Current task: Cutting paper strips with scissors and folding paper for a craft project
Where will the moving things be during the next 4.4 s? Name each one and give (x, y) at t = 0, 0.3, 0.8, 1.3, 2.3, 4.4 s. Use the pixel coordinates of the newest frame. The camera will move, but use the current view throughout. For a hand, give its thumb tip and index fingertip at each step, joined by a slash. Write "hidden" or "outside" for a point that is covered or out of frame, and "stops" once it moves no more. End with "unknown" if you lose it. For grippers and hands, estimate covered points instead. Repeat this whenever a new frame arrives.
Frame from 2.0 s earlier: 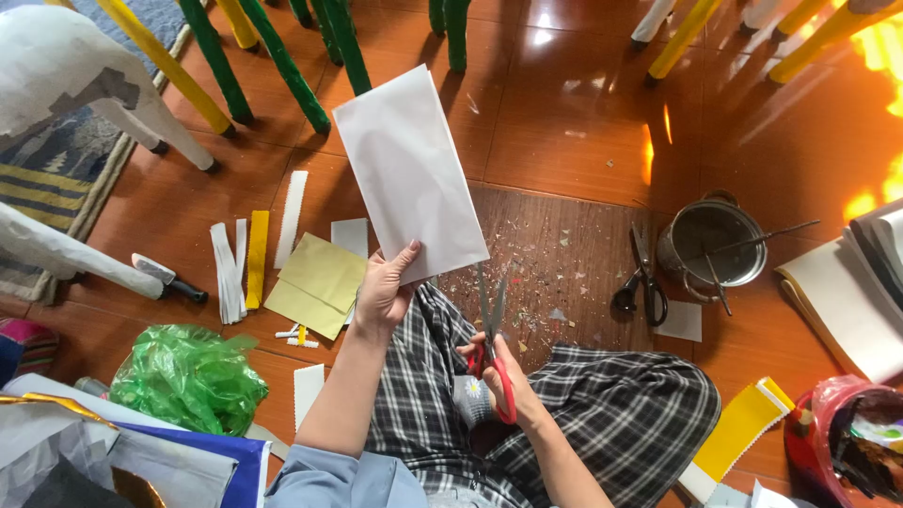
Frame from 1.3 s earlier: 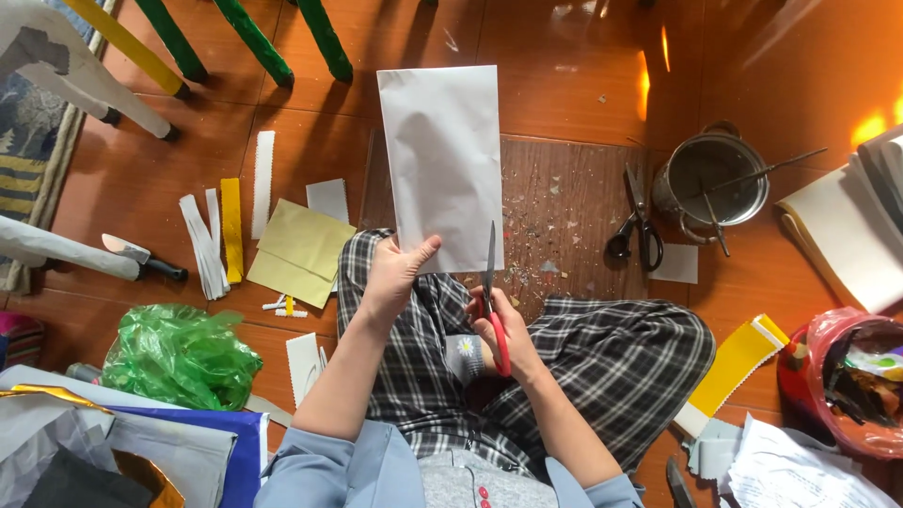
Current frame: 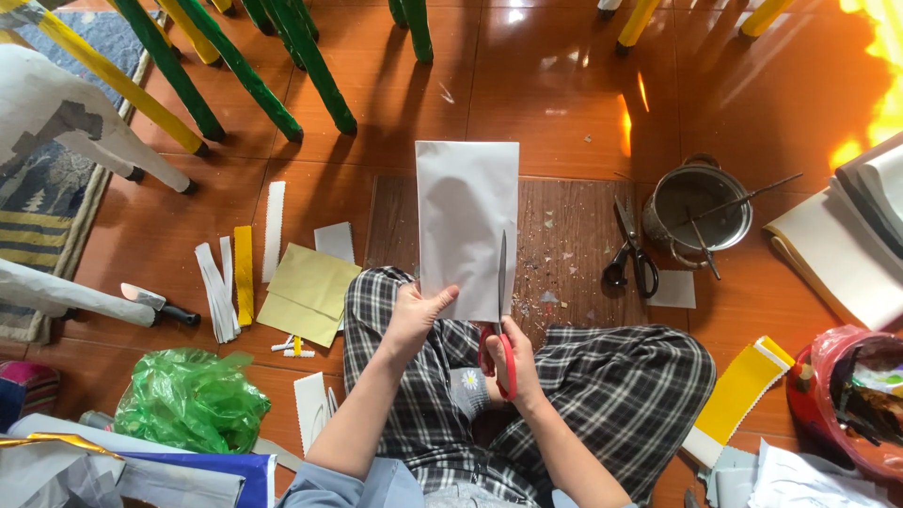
red-handled scissors: (501, 325) (506, 329) (518, 313) (518, 291) (511, 268) (614, 238)
folded white paper sheet: (467, 229) (473, 234) (490, 262) (485, 261) (478, 248) (301, 432)
left hand: (473, 284)/(460, 284) (479, 285)/(466, 289) (487, 307)/(475, 313) (483, 297)/(471, 302) (478, 282)/(469, 287) (353, 392)/(355, 382)
right hand: (488, 338)/(478, 334) (490, 333)/(482, 345) (516, 315)/(505, 315) (512, 280)/(505, 283) (496, 251)/(494, 267) (590, 227)/(609, 220)

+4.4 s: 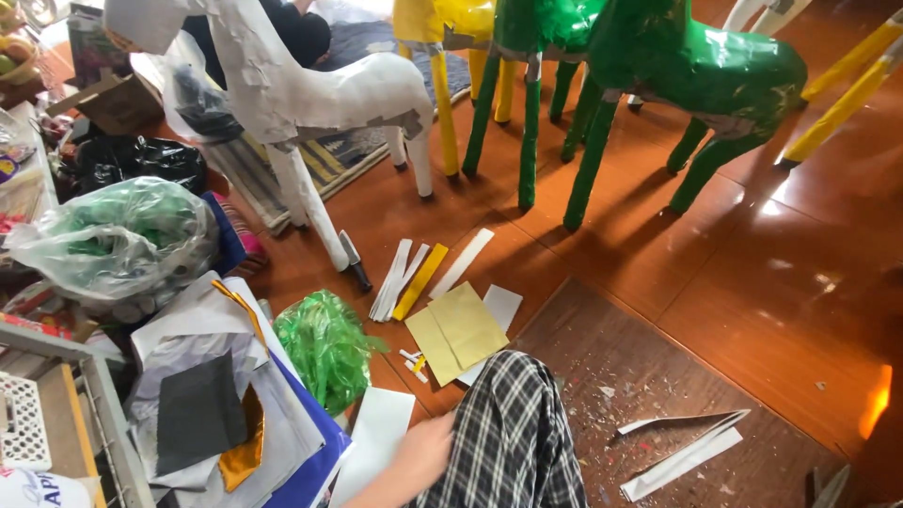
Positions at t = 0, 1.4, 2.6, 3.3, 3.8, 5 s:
bunch of long white paper strips: (683, 454) (687, 418) (670, 430) (648, 482) (645, 484) (639, 426)
left hand: (445, 445)/(450, 436) (578, 401)/(565, 405) (601, 387)/(600, 381) (636, 440)/(652, 434) (648, 420)/(668, 424) (633, 337)/(645, 340)
right hand: (772, 476)/(801, 485) (690, 427)/(729, 410) (663, 418)/(660, 407) (648, 466)/(643, 442) (641, 476)/(648, 440) (636, 473)/(652, 438)

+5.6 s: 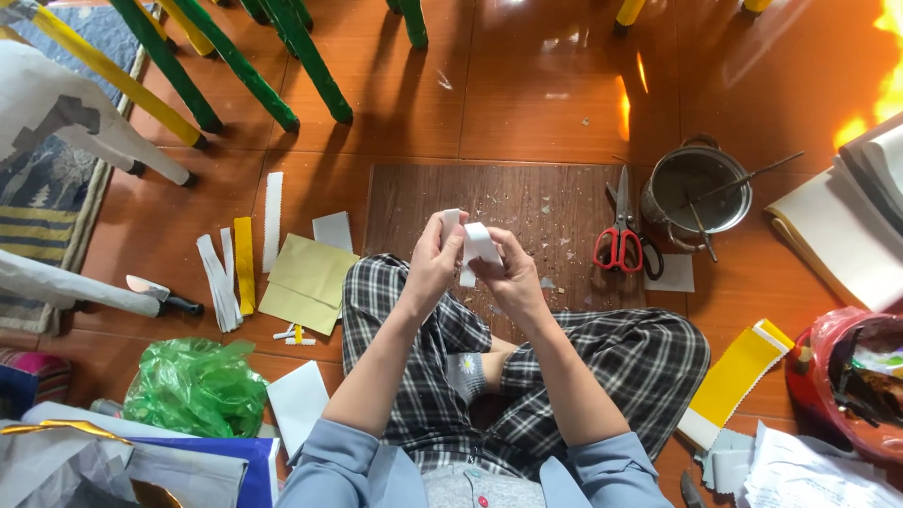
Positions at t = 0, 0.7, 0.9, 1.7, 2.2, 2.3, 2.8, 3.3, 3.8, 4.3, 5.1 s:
bunch of long white paper strips: (470, 243) (475, 262) (492, 278) (465, 273) (442, 272) (441, 273) (442, 276) (469, 260) (467, 263) (453, 313) (456, 339)
left hand: (460, 229)/(465, 215) (468, 248)/(472, 223) (454, 235)/(472, 230) (454, 243)/(473, 242) (425, 227)/(447, 233) (418, 224)/(440, 230) (422, 219)/(444, 223) (480, 263)/(493, 264) (479, 272)/(485, 274) (474, 268)/(494, 273) (483, 285)/(498, 288)
right hand: (470, 265)/(479, 231) (488, 258)/(491, 254) (496, 289)/(499, 287) (481, 251)/(477, 237) (451, 295)/(431, 292) (458, 284)/(428, 288) (454, 299)/(432, 294) (479, 263)/(476, 239) (481, 259)/(477, 255) (483, 261)/(487, 252) (490, 276)/(496, 275)

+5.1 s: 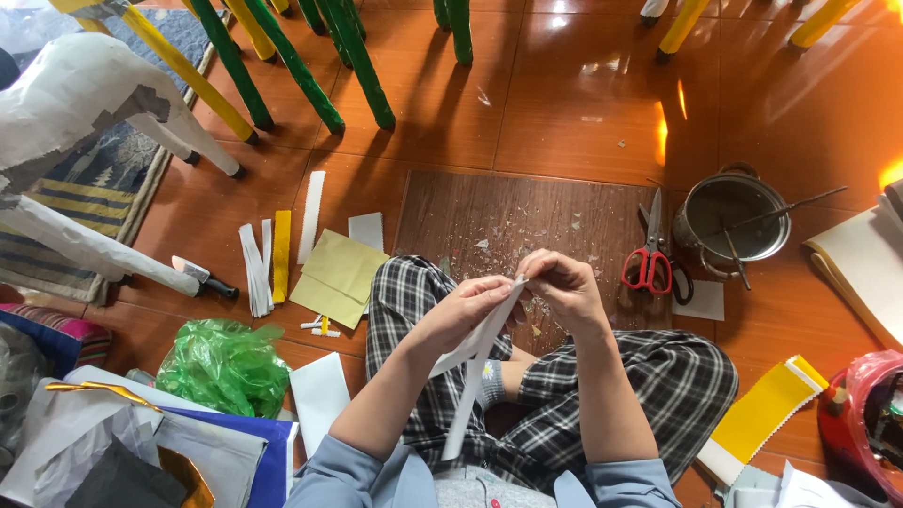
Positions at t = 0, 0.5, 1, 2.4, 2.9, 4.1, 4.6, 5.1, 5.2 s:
bunch of long white paper strips: (483, 339) (498, 333) (507, 323) (496, 292) (491, 271) (497, 282) (522, 290) (514, 294) (507, 301)
left hand: (514, 289)/(527, 293) (516, 298)/(525, 306) (510, 302)/(515, 298) (507, 295)/(510, 284) (514, 287)/(512, 274) (506, 276)/(506, 269) (525, 294)/(523, 313) (497, 318)/(495, 326) (489, 322)/(488, 334)
right hand: (521, 281)/(527, 280) (522, 294)/(537, 286) (521, 286)/(537, 280) (522, 276)/(538, 277) (515, 270)/(529, 275) (508, 269)/(505, 267) (533, 276)/(528, 267) (554, 258)/(549, 257) (557, 255)/(552, 254)

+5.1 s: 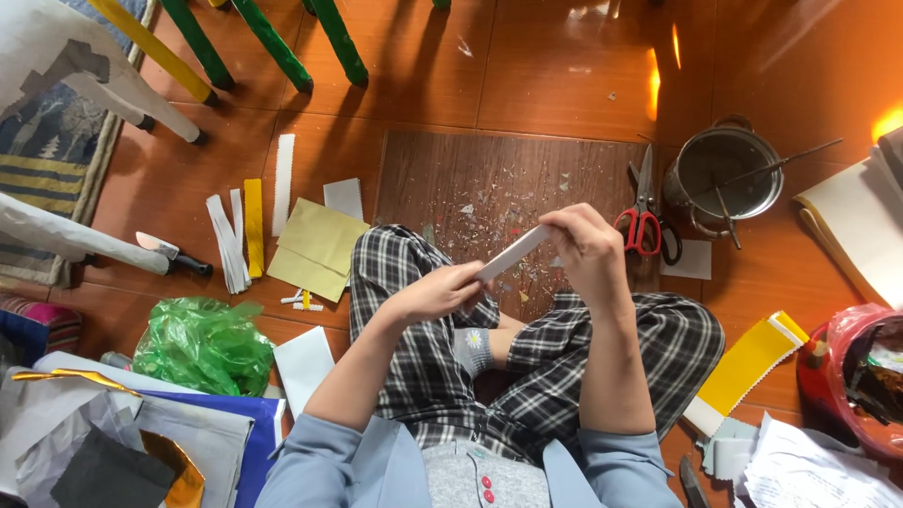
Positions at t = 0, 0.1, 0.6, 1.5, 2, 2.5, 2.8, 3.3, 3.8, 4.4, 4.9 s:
red-handled scissors: (642, 210) (642, 210) (642, 210) (526, 226) (462, 294) (461, 289) (462, 296) (457, 299) (460, 310) (467, 304) (474, 302)
bunch of long white paper strips: (501, 262) (493, 270) (484, 238) (451, 235) (402, 154) (420, 186) (428, 212) (406, 212) (412, 238) (437, 274) (451, 270)
left hand: (484, 288)/(482, 296) (475, 291)/(475, 304) (471, 269)/(476, 275) (453, 217)/(460, 227) (413, 171)/(429, 172) (420, 193)/(441, 193) (418, 195)/(441, 197) (398, 195)/(421, 199) (390, 193)/(412, 197) (395, 180)/(416, 190) (427, 198)/(429, 201)
right hand: (542, 223)/(537, 223) (545, 220)/(540, 219) (552, 204)/(550, 192) (503, 249)/(507, 238) (447, 309)/(446, 291) (446, 307)/(448, 292) (446, 303)/(449, 301) (445, 310)/(446, 309) (440, 313)/(440, 302) (448, 311)/(448, 299) (461, 307)/(452, 291)

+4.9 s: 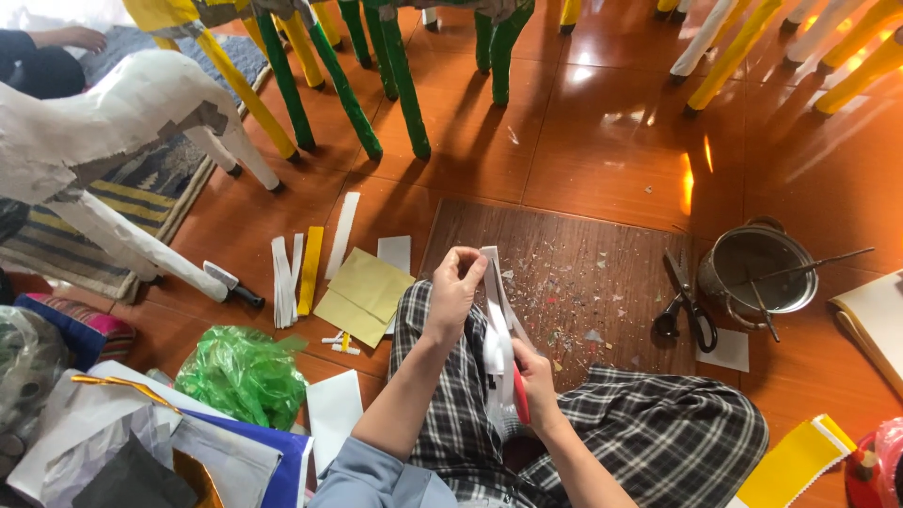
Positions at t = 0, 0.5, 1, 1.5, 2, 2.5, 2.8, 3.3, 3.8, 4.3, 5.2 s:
red-handled scissors: (514, 360) (520, 349) (534, 336) (527, 338) (502, 345) (505, 346) (508, 348) (507, 357) (514, 355) (518, 347) (521, 341)
bunch of long white paper strips: (498, 325) (512, 357) (512, 314) (495, 231) (480, 246) (485, 231) (494, 270) (487, 265) (502, 279) (514, 321) (516, 345)
left hand: (485, 257)/(485, 260) (514, 283)/(510, 288) (527, 298)/(529, 307) (491, 243)/(504, 258) (473, 228)/(493, 243) (474, 219)/(498, 242) (479, 226)/(500, 248) (476, 217)/(495, 238) (493, 236)/(501, 247) (512, 272)/(508, 268) (517, 278)/(513, 279)
right hand: (499, 364)/(492, 347) (502, 352)/(500, 341) (515, 336)/(516, 334) (506, 347)/(502, 333) (486, 357)/(491, 342) (486, 355)/(495, 349) (489, 351)/(499, 355) (488, 356)/(504, 361) (492, 350)/(508, 360) (494, 345)/(499, 344) (498, 341)/(505, 347)

